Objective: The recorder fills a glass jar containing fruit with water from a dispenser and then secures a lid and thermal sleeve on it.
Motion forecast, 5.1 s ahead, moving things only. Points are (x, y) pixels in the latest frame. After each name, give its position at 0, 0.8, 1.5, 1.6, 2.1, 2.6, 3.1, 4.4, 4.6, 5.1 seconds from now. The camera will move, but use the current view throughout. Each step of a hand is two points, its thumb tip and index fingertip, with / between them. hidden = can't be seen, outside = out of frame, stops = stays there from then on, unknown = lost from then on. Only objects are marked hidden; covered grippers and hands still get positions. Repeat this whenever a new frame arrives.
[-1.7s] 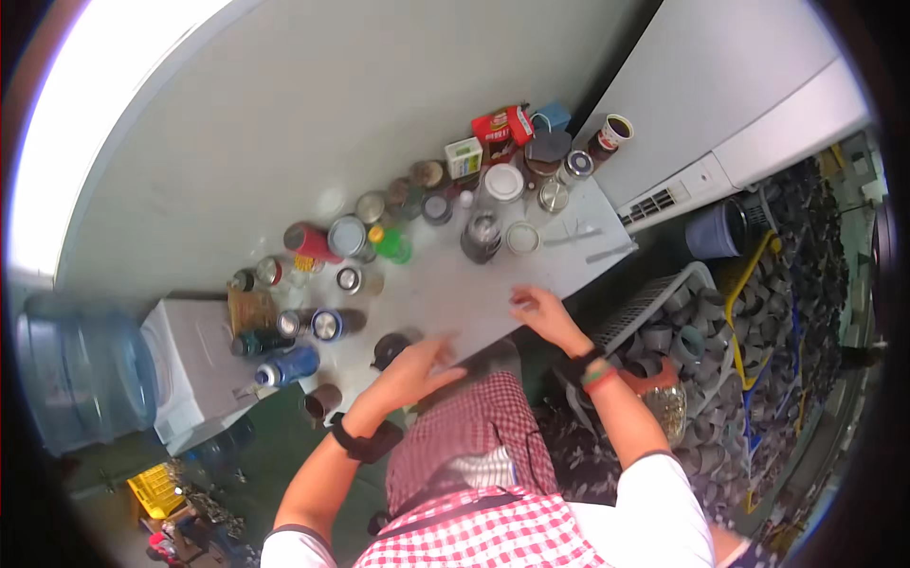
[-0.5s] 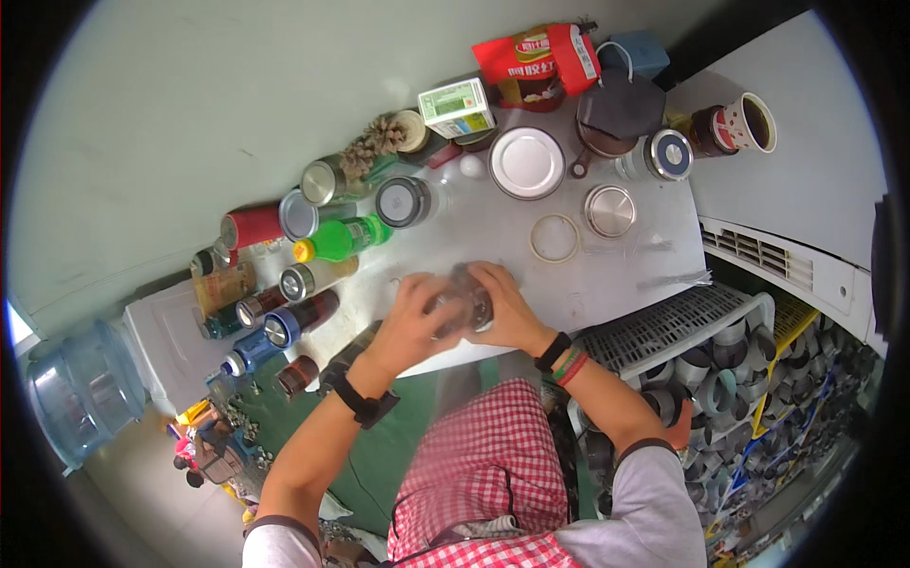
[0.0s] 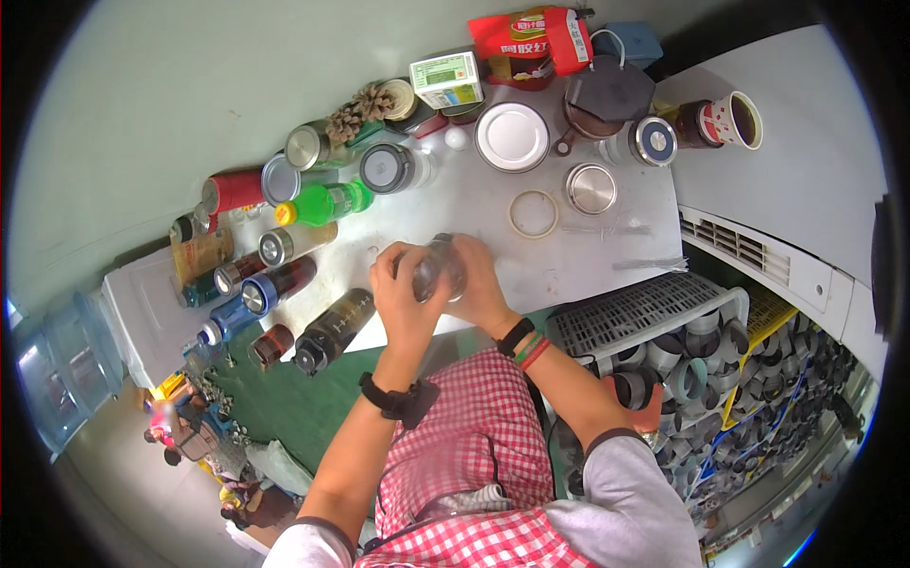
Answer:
glass jar of fruit with black sleeve: (449, 270) (455, 269) (447, 264) (450, 273) (500, 474) (472, 454) (493, 369) (309, 470) (272, 447) (227, 367)
round metal jar lid: (428, 275) (424, 289) (413, 276) (418, 291) (475, 512) (439, 477) (404, 382) (395, 301) stops
left hand: (445, 276)/(426, 255) (428, 315)/(435, 290) (426, 301)/(414, 242) (430, 325)/(423, 262) (460, 527)/(476, 536) (472, 492)/(427, 433) (393, 380)/(401, 353) (367, 425)/(369, 406) (325, 444)/(323, 428) (235, 409)/(222, 394)
right hand: (434, 296)/(454, 239) (440, 302)/(443, 249) (433, 295)/(437, 236) (437, 306)/(440, 245) (500, 506)/(454, 469) (467, 459)/(463, 412) (487, 388)/(502, 339) (333, 502)/(297, 431) (289, 464)/(257, 420) (232, 384)/(225, 351)

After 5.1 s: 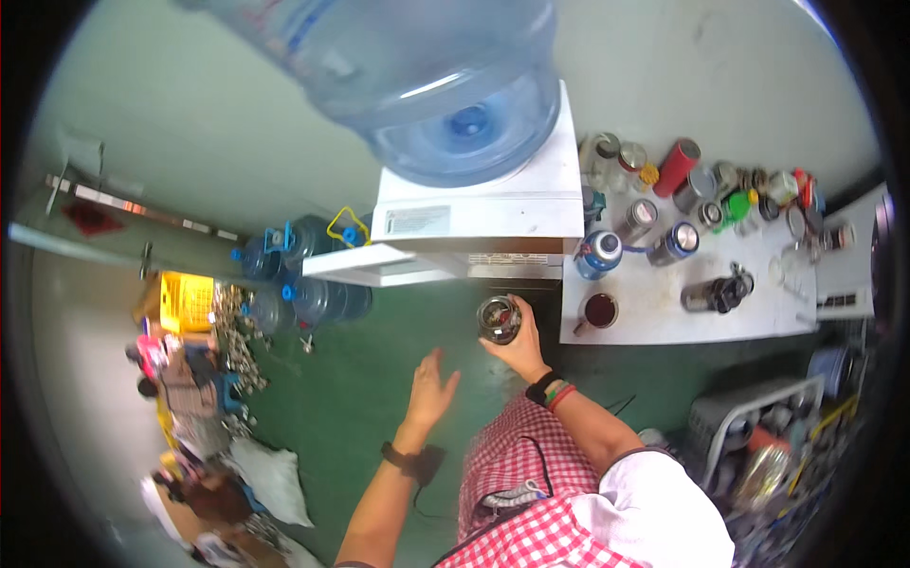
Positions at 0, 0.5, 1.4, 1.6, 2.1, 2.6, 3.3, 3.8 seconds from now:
glass jar of fruit with black sleeve: (499, 318) (485, 267) (480, 266) (486, 267) (482, 264) (486, 254) stops
left hand: (454, 377)/(438, 352) (443, 296)/(456, 265) (433, 278)/(453, 257) stops
right hand: (482, 342)/(514, 299) (464, 274)/(501, 257) (456, 258)/(494, 243) (463, 266)/(501, 253) (462, 261)/(499, 246) (459, 246)/(501, 234) stops

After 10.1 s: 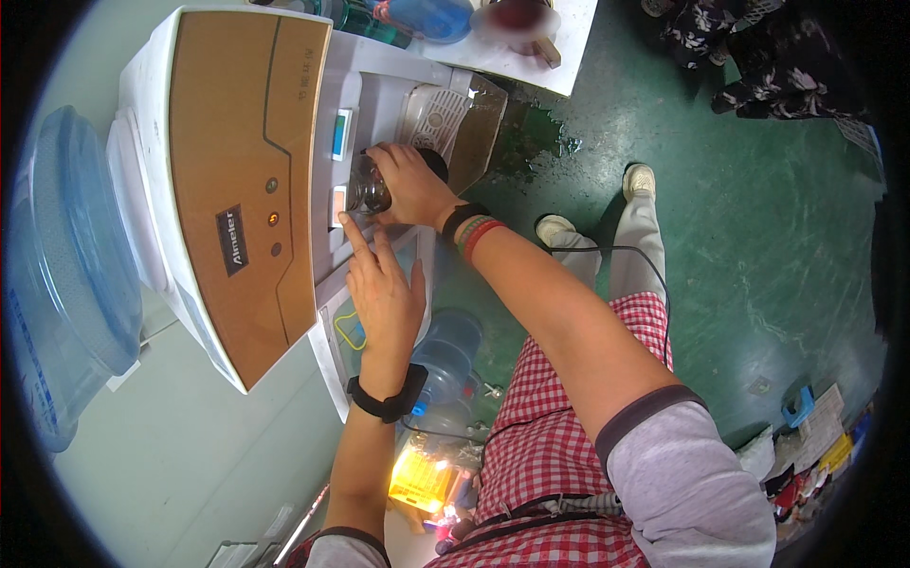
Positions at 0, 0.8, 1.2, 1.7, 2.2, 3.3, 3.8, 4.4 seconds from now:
glass jar of fruit with black sleeve: (390, 180) (390, 180) (390, 180) (389, 178) (391, 186) (413, 190) (686, 186) (709, 193)
white slotted drip tray: (435, 121) (435, 121) (435, 121) (435, 121) (435, 121) (444, 139) (473, 152) (433, 136)
left hand: (410, 266)/(378, 229) (412, 264)/(377, 227) (413, 265)/(378, 227) (412, 266)/(377, 228) (469, 271)/(459, 262) (432, 202)/(425, 192) (447, 189)/(437, 188) (425, 195)/(428, 200)
right hand: (376, 215)/(369, 149) (377, 215)/(370, 150) (377, 216)/(369, 150) (375, 216)/(368, 149) (386, 223)/(377, 151) (421, 232)/(402, 156) (667, 215)/(709, 164) (698, 218)/(731, 169)

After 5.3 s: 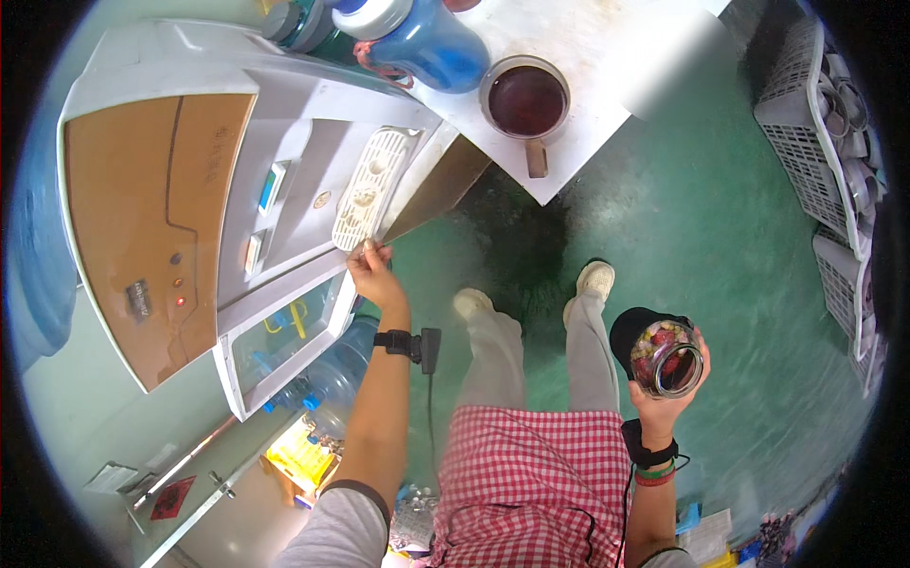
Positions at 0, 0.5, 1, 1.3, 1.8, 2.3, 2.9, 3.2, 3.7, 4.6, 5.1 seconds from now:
glass jar of fruit with black sleeve: (658, 354) (661, 357) (668, 508) hidden hidden hidden hidden hidden hidden hidden hidden
left hand: (364, 240)/(365, 242) (388, 244)/(361, 241) (430, 343)/(399, 304) (379, 334)/(365, 296) (340, 330)/(343, 324) (355, 344)/(355, 327) (360, 334)/(363, 316) (354, 342)/(354, 317) (349, 345)/(349, 324) (313, 371)/(304, 342) (321, 380)/(314, 352)
right hand: (629, 384)/(701, 335) (624, 388)/(704, 341) (589, 519)/(735, 507) unknown

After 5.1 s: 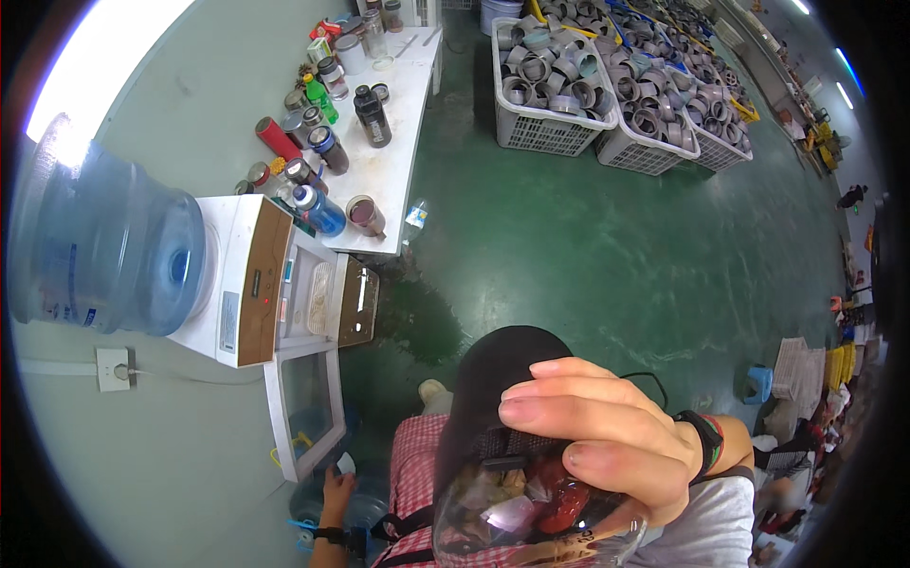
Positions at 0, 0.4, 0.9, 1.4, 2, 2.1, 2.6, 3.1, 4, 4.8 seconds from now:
glass jar of fruit with black sleeve: (523, 461) (515, 457) (519, 451) (527, 457) (522, 467) (524, 470) (626, 334) (622, 356) (642, 370) (808, 301)
left hand: (350, 476)/(334, 463) (350, 479)/(334, 467) (357, 481)/(351, 474) (363, 485)/(359, 478) (363, 484)/(362, 478) (361, 485)/(363, 477) (360, 454)/(359, 448) (476, 400)/(451, 315) (542, 457)/(540, 309) (715, 349)/(739, 234)
right hand: (527, 545)/(564, 458) (520, 524)/(537, 434) (514, 504)/(532, 402) (530, 511)/(543, 410) (548, 533)/(547, 443) (538, 527)/(548, 420) (647, 384)/(663, 260) (663, 398)/(665, 259) (706, 495)/(713, 280) (793, 348)/(825, 273)

